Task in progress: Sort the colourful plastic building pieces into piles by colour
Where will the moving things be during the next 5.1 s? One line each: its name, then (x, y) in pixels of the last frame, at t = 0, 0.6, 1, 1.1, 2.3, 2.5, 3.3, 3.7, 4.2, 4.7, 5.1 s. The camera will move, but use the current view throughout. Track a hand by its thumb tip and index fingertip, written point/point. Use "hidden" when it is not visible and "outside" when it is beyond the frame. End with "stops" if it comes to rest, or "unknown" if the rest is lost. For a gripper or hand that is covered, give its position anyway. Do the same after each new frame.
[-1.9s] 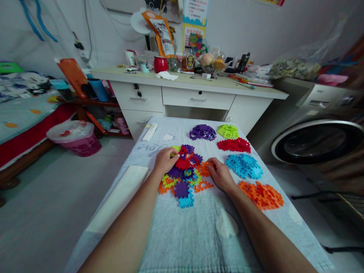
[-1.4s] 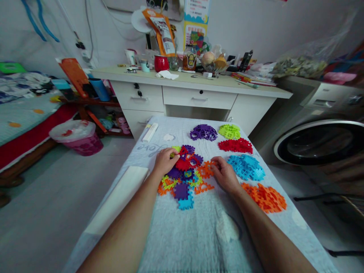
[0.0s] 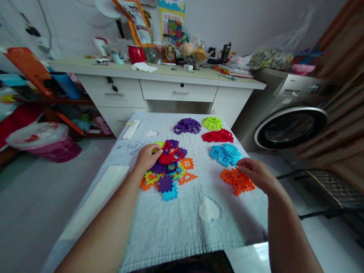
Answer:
orange square building piece: (187, 163) (187, 163) (187, 163) (187, 163) (239, 161) (250, 167) hidden hidden hidden hidden hidden
orange triangular building piece: (187, 178) (187, 178) (187, 178) (187, 178) (187, 178) (187, 178) (187, 178) (188, 179) (193, 179) (232, 165) (243, 176)
right hand: (238, 168)/(236, 168) (239, 170)/(235, 169) (196, 168)/(190, 163) (191, 169)/(184, 162) (244, 157)/(240, 157) (254, 164)/(251, 163) (250, 169)/(246, 166) (195, 179)/(190, 175) (204, 181)/(198, 183) (243, 169)/(238, 165) (248, 177)/(245, 176)

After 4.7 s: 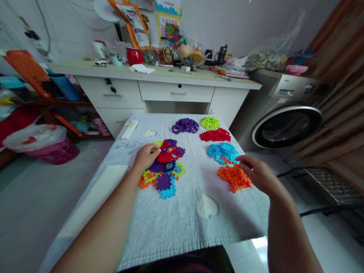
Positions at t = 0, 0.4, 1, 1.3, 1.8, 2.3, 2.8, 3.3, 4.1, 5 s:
orange triangular building piece: (229, 162) (240, 173) hidden hidden hidden hidden hidden hidden hidden hidden
lime green building piece: (179, 171) (179, 171) (179, 171) (179, 171) (179, 171) (180, 172) (209, 122) (212, 120) hidden hidden
right hand: (240, 165)/(234, 162) (244, 173)/(241, 173) (245, 170)/(242, 172) (242, 170)/(238, 169) (188, 178)/(182, 167) (188, 174)/(182, 175) (209, 124)/(212, 121) (211, 117)/(213, 115) (195, 121)/(195, 119) (176, 138)/(180, 137)

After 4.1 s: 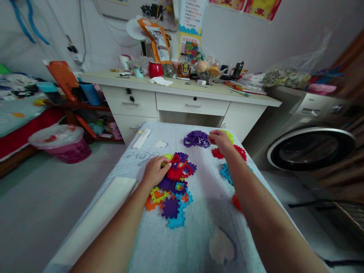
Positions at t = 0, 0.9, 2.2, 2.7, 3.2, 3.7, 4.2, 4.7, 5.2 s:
purple building piece: (181, 157) (186, 153) (190, 144) hidden hidden hidden hidden hidden hidden
purple building piece: hidden hidden (179, 156) (180, 156) (189, 148) (195, 144) (193, 143) (193, 144) hidden
right hand: (209, 137)/(210, 135) (189, 153)/(192, 152) (193, 150)/(188, 144) (182, 158)/(183, 155) (190, 147)/(195, 147) (196, 143)/(202, 142) (196, 145)/(197, 142) (197, 149)/(195, 144) (194, 151)/(190, 147)

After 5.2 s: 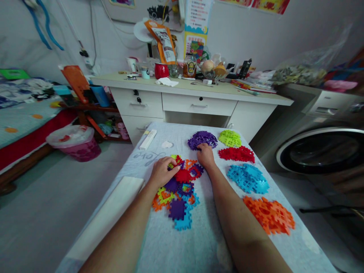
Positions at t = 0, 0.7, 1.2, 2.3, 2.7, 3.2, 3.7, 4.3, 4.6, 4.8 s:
small purple building piece: hidden hidden hidden (185, 156) (202, 150) (206, 144) hidden hidden hidden hidden
right hand: (200, 152)/(196, 148) (196, 152)/(194, 147) (193, 151)/(193, 144) (188, 154)/(189, 155) (202, 145)/(206, 145) (207, 148)/(206, 141) (207, 148)/(203, 145) (197, 168)/(198, 167) stops

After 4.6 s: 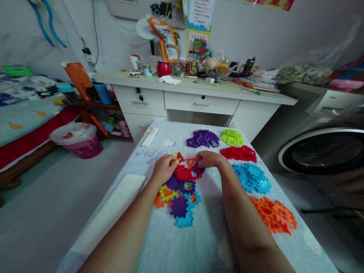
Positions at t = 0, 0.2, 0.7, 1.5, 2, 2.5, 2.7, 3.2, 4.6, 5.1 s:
purple square building piece: (198, 169) (198, 168) (199, 168) (204, 139) hidden hidden hidden hidden hidden hidden
orange triangular building piece: (191, 162) (191, 162) (191, 162) (191, 162) (191, 162) (192, 161) (193, 161) (193, 159) (265, 195) (275, 207)
right hand: (200, 168)/(199, 167) (200, 169)/(200, 167) (200, 166)/(198, 162) (205, 135)/(209, 135) (206, 141)/(206, 139) (196, 162)/(193, 160) (196, 164)/(194, 161) (199, 158)/(197, 157) (275, 203)/(261, 193) (290, 217)/(269, 199)

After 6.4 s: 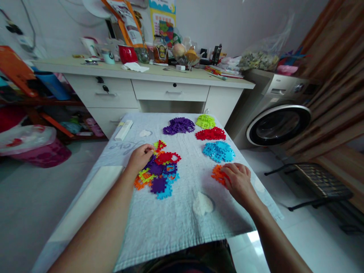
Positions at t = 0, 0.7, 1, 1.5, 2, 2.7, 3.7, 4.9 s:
purple open-centred building piece: (171, 169) (171, 169) (172, 168) (181, 161) (184, 159) (186, 156) (185, 157) (176, 130)
left hand: (152, 151)/(154, 150) (152, 149)/(154, 147) (157, 152)/(159, 146) (161, 155)/(165, 154) (148, 144)/(151, 142) (154, 196)/(154, 161) (164, 172)/(159, 155) (150, 154)/(152, 152)
right hand: (224, 174)/(219, 172) (172, 173)/(170, 164) (168, 172)/(169, 165) (183, 155)/(181, 165) (187, 151)/(185, 162) (185, 161)/(186, 152) (188, 162)/(187, 154) (177, 134)/(177, 133)

